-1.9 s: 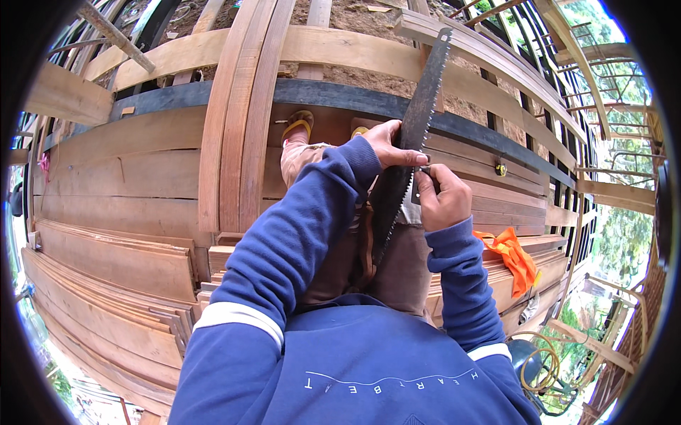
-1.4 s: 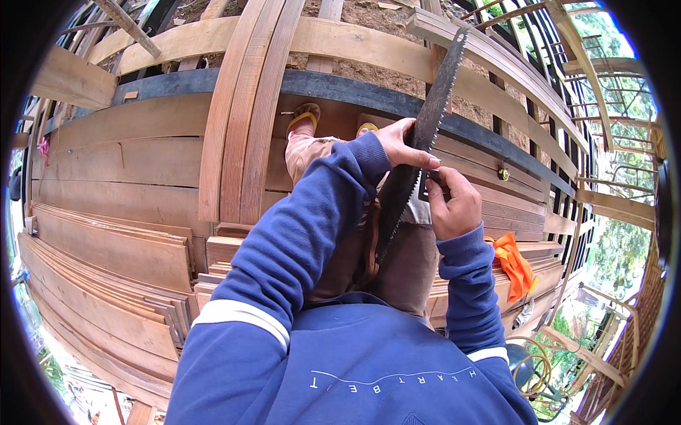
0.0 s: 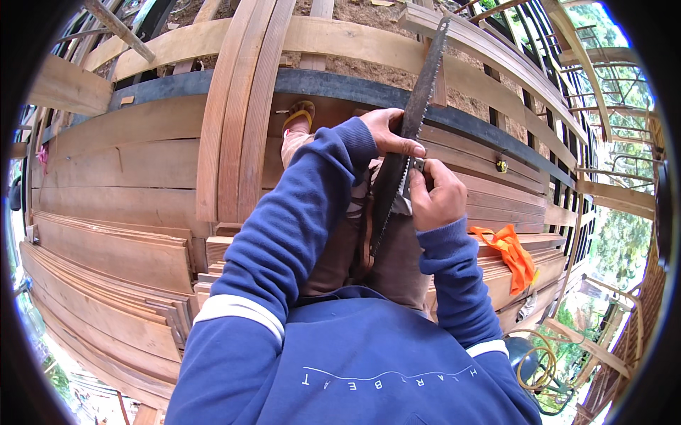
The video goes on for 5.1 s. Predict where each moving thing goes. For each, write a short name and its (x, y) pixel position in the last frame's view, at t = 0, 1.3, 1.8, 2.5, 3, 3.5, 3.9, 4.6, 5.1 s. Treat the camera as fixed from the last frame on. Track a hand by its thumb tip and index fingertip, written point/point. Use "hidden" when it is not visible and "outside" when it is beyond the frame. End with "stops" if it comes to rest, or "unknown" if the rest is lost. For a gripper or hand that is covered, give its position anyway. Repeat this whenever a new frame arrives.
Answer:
hand saw with wooden handle: (400, 154) (397, 153) (397, 152) (397, 153) (400, 153) (491, 166) (469, 161) (444, 146) (432, 140)
small flat metal saw-setting tool: (416, 168) (405, 166) (401, 168) (407, 169) (418, 175) (514, 243) (510, 258) (502, 250) (493, 240)
left hand: (422, 150)/(418, 132) (398, 89)/(408, 112) (395, 88)/(402, 114) (399, 92)/(400, 118) (408, 124)/(410, 122) (483, 162)/(472, 150) (451, 213)/(454, 184) (420, 239)/(425, 228) (410, 236)/(422, 219)
right hand: (418, 174)/(421, 170) (409, 183)/(412, 176) (401, 183)/(405, 178) (404, 186)/(408, 180) (417, 188)/(421, 179) (468, 224)/(469, 216) (456, 235)/(459, 223) (449, 234)/(455, 221) (444, 229)/(448, 219)

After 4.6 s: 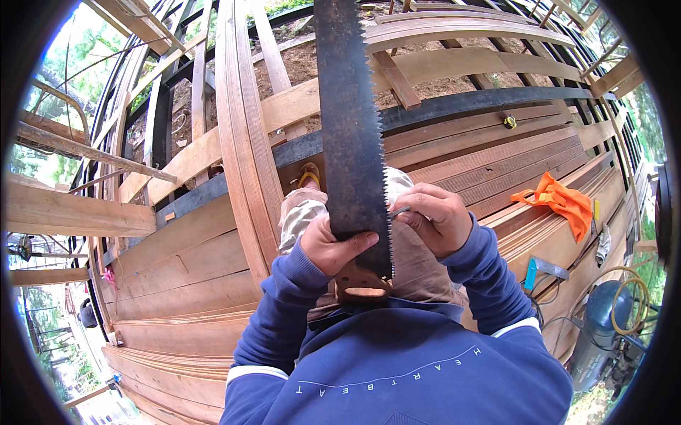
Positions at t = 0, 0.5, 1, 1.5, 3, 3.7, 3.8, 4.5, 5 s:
hand saw with wooden handle: (353, 154) (347, 155) (341, 153) (338, 154) (338, 180) (320, 160) (328, 145) (327, 163) (322, 175)
small flat metal saw-setting tool: (398, 211) (392, 207) (386, 203) (384, 203) (555, 254) stops
left hand: (374, 235)/(379, 224) (371, 236)/(377, 218) (367, 234)/(374, 213) (366, 233)/(372, 208) (290, 157)/(312, 156) (271, 184)/(296, 169) (274, 184)/(301, 167) (306, 186)/(306, 182) (280, 181)/(287, 175)
right hand: (400, 219)/(398, 206) (397, 217)/(396, 207) (391, 215)/(397, 209) (390, 214)/(396, 208) (416, 264)/(424, 237) (417, 240)/(415, 243) (433, 229)/(423, 238) (448, 234)/(439, 248) (456, 236)/(443, 250)

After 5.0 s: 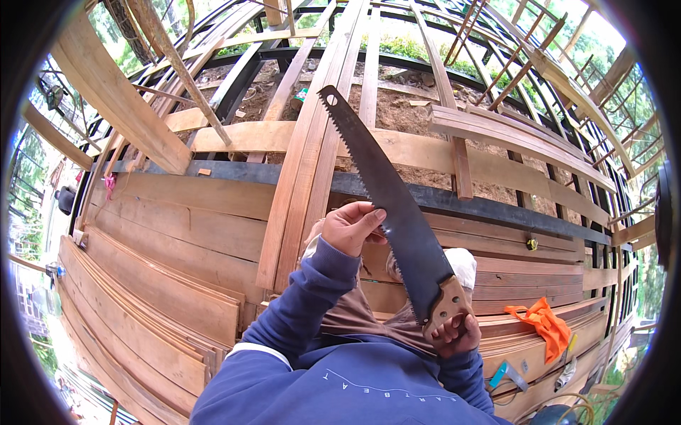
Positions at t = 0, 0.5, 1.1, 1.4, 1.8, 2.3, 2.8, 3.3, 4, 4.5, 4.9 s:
hand saw with wooden handle: (404, 223) (410, 211) (381, 231) (430, 229) (437, 235) (507, 274) (542, 357) (520, 373) (518, 383) stops
left hand: (378, 211)/(383, 209) (390, 233)/(400, 230) (333, 210)/(344, 201) (340, 224)/(351, 215) outside (426, 240)/(431, 241) (339, 217)/(338, 212) (462, 295)/(468, 288) (436, 260)/(448, 250) unknown
right hand: (472, 316)/(457, 323) (478, 316)/(459, 313) (474, 323)/(454, 326) (480, 318)/(460, 323) (478, 314)/(461, 319) (494, 332)/(488, 328) (512, 358)/(516, 364) (483, 373)/(492, 375) (478, 369)/(485, 369) (439, 393)/(440, 390) (468, 377)/(468, 380)

